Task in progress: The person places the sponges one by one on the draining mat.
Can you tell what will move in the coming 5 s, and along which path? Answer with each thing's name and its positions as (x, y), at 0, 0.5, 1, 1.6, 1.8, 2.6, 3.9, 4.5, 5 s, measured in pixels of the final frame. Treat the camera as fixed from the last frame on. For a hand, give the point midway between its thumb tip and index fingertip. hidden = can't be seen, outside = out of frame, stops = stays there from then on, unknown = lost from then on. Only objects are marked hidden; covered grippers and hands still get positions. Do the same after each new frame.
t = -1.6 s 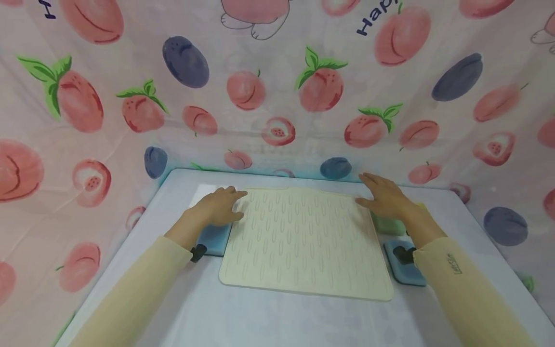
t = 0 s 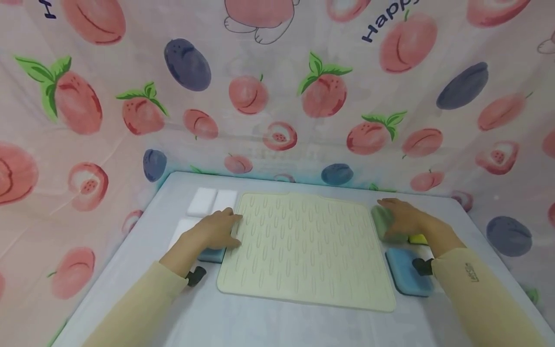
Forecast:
green sponge: (389, 225) (389, 226) (388, 225) (384, 221) (380, 220) (371, 216) (361, 216) (356, 217) (353, 216)
right hand: (380, 219) (381, 222) (380, 222) (376, 218) (374, 217) (365, 213) (353, 212) (348, 213) (345, 213)

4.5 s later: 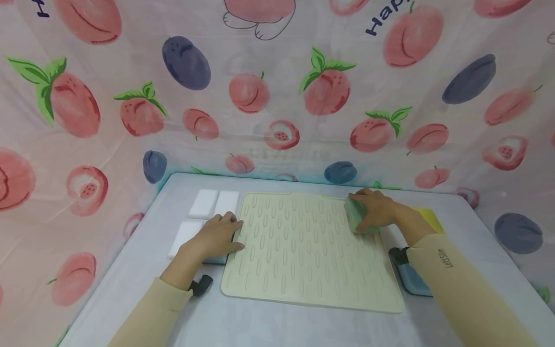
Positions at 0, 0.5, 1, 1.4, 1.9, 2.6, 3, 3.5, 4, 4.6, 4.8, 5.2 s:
right hand: (353, 212) (349, 212) (347, 212) (347, 212) (353, 214) (365, 219) (371, 224) (382, 231) (389, 242) (399, 258) (399, 262) (400, 272)

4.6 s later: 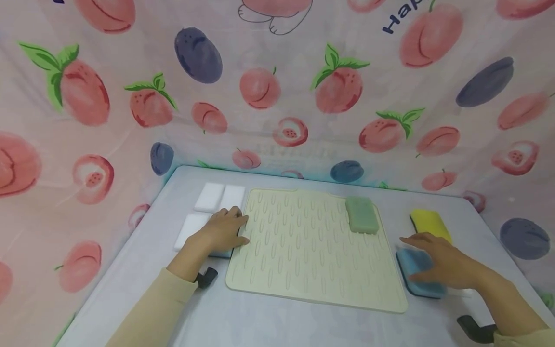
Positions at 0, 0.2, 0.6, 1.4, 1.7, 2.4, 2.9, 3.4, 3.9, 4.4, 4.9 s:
blue sponge: (421, 273) (420, 274) (419, 279) (422, 275) (423, 271) (417, 263) (408, 261) (398, 259) (389, 257) (383, 255) (377, 254)
right hand: (404, 260) (404, 264) (404, 274) (406, 272) (408, 268) (401, 262) (392, 260) (383, 257) (375, 254) (369, 252) (363, 252)

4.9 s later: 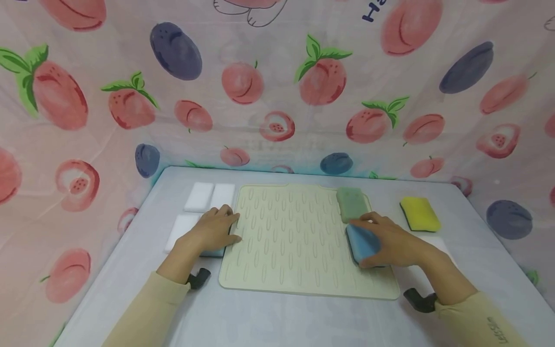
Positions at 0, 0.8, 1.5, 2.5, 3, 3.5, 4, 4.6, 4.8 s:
right hand: (353, 243) (349, 246) (351, 246) (374, 223) (385, 218) (397, 216) (408, 214) stops

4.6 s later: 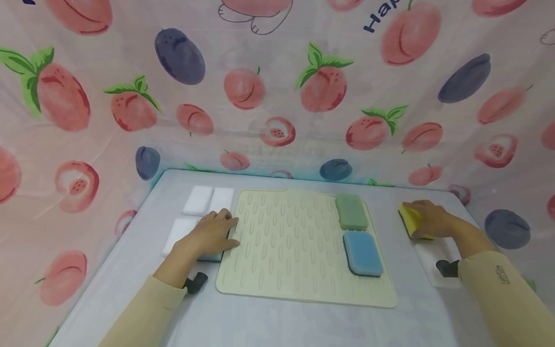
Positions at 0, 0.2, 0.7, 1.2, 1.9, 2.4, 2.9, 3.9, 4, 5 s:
yellow sponge: (416, 222) (416, 221) (416, 222) (415, 224) (415, 222) (412, 219) (408, 219) (394, 215) (392, 214) (376, 209)
right hand: (409, 219) (408, 219) (407, 219) (407, 220) (406, 219) (401, 217) (396, 217) (379, 212) (377, 211) (361, 206)

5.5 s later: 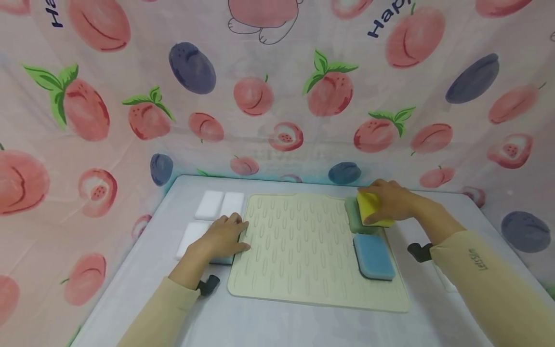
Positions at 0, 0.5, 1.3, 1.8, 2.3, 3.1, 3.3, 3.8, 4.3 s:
yellow sponge: (373, 208) (363, 207) (350, 205) (341, 205) (335, 207) (333, 212) stops
right hand: (360, 206) (351, 204) (338, 202) (328, 202) (323, 204) (321, 208) stops

